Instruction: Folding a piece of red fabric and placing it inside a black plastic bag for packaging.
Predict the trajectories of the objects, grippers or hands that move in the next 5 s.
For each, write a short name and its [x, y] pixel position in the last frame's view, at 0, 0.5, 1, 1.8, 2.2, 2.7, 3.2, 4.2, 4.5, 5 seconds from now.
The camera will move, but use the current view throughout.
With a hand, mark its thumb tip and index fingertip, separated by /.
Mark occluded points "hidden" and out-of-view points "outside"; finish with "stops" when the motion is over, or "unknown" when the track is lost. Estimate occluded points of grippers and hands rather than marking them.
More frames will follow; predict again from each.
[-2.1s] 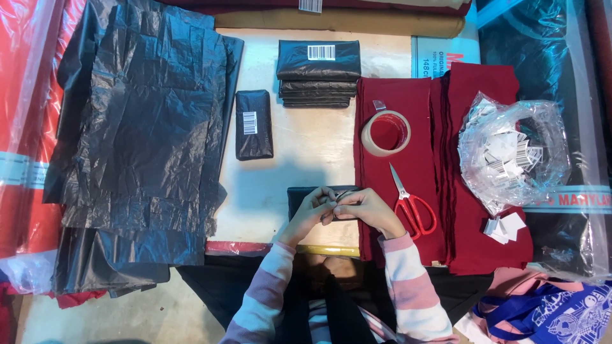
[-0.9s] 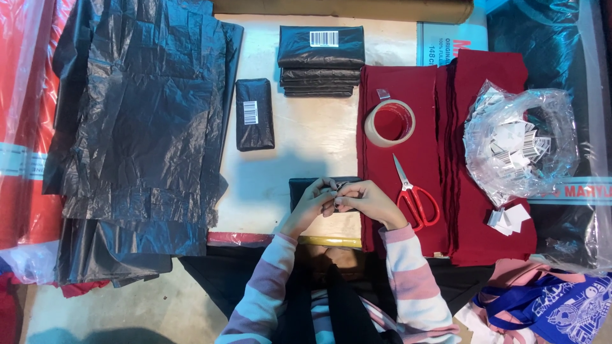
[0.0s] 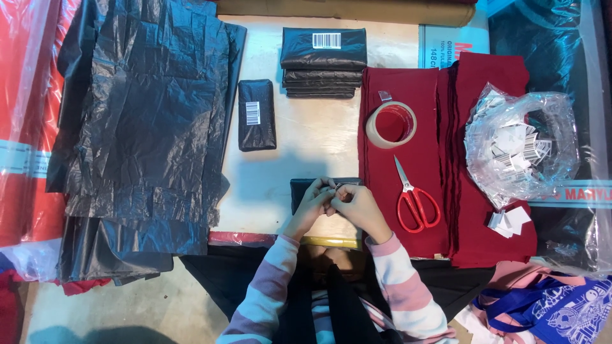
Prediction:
left hand: [332, 191]/[335, 183] [330, 195]/[334, 182] [331, 193]/[334, 182] [333, 194]/[336, 183] [332, 195]/[336, 183] [333, 195]/[337, 184] [337, 191]/[337, 185] [334, 200]/[332, 202] [333, 200]/[331, 200] [333, 194]/[330, 191]

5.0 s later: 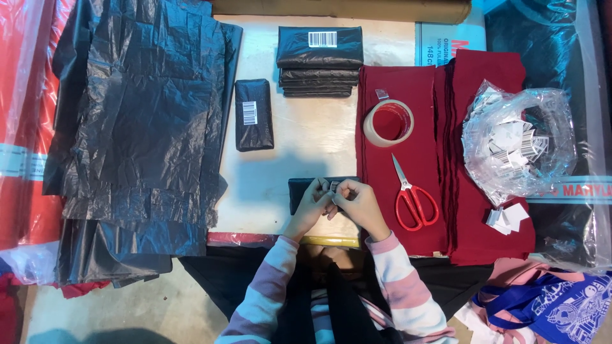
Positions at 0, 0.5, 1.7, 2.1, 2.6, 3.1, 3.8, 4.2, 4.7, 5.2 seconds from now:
white barcode sticker: [334, 191] [338, 193] [338, 183] [348, 178] [349, 161] [461, 164] [552, 205] [551, 201] [585, 248] [367, 184]
white sticker backing paper: hidden [338, 199] [338, 192] [341, 192] [339, 192] [432, 182] [512, 219] [506, 228] [501, 234] [501, 234]
left hand: [331, 193]/[328, 190] [331, 199]/[329, 188] [335, 194]/[332, 187] [335, 197]/[335, 192] [333, 196]/[334, 190] [338, 194]/[343, 183] [340, 194]/[343, 189] [339, 194]/[343, 191] [338, 193]/[342, 191] [332, 184]/[341, 185]
right hand: [335, 198]/[335, 199] [344, 194]/[345, 195] [348, 193]/[346, 192] [359, 172]/[357, 173] [357, 165]/[353, 165] [462, 175]/[456, 177] [551, 216]/[551, 215] [549, 213]/[550, 212] [576, 256]/[568, 256] [374, 193]/[372, 191]

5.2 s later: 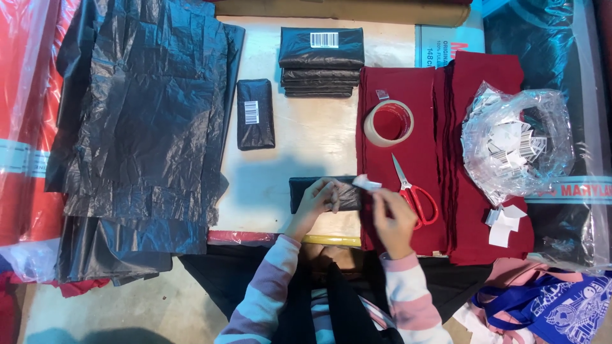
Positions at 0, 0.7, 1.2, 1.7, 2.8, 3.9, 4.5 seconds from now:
white barcode sticker: [367, 183] [335, 182] [340, 182] [342, 189] [329, 185] [327, 191] [326, 193]
left hand: [332, 183]/[341, 184] [330, 186]/[325, 181] [340, 196]/[331, 183] [330, 191]/[326, 176] [320, 185]/[311, 174] [317, 194]/[317, 189] [317, 194]/[317, 189]
right hand: [374, 192]/[372, 190] [342, 199]/[343, 190] [343, 190]/[342, 186] [340, 189]/[340, 183] [338, 187]/[336, 179] [338, 191]/[353, 160] [338, 191]/[346, 166]

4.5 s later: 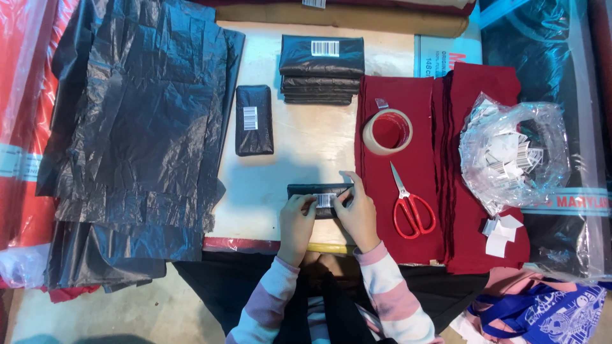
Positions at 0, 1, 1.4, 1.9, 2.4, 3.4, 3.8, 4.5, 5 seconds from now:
black wrapped package: [322, 201] [322, 200] [322, 201] [322, 201] [322, 201] [327, 165] [337, 39] [326, 47] [327, 50]
white barcode sticker: [324, 201] [326, 200] [325, 199] [328, 199] [326, 199] [331, 161] [337, 31] [326, 41] [327, 44]
left hand: [315, 201]/[316, 197] [320, 202]/[314, 196] [318, 204]/[314, 197] [315, 200]/[315, 194] [316, 197]/[316, 195] [271, 183]/[278, 178] [273, 185]/[274, 180] stops
right hand: [336, 200]/[345, 174] [335, 204]/[342, 180] [327, 205]/[335, 178] [340, 192]/[342, 180] [336, 194]/[341, 182] [361, 161]/[365, 139] [374, 45]/[387, 29] [359, 49]/[361, 41] [359, 51]/[366, 50]

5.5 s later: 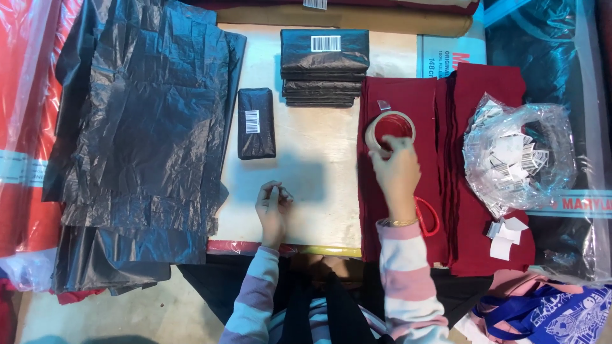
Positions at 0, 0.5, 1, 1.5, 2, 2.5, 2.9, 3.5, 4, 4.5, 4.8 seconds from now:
black wrapped package: [256, 123] [256, 123] [256, 123] [256, 123] [256, 123] [259, 120] [241, 138] [305, 167] [336, 32] [327, 40] [326, 39]
roll of clear tape: [390, 134] [385, 124] [315, 161] [318, 155] stops
left hand: [275, 188]/[279, 184] [276, 188]/[280, 185] [277, 188]/[282, 185] [301, 197]/[305, 193] [273, 157]/[239, 153] [262, 148]/[244, 147] [228, 150]/[210, 151] [267, 175]/[259, 158] [260, 175]/[271, 163] [264, 175]/[272, 163] [279, 178]/[285, 172]
right hand: [373, 154]/[383, 141] [382, 148]/[380, 137] [328, 185]/[320, 180] [367, 182]/[374, 159] [380, 188]/[386, 173] [380, 188]/[387, 174] [380, 186]/[386, 172] [345, 148]/[340, 146] [379, 35]/[373, 44] [363, 43]/[363, 51] [393, 75]/[391, 80]

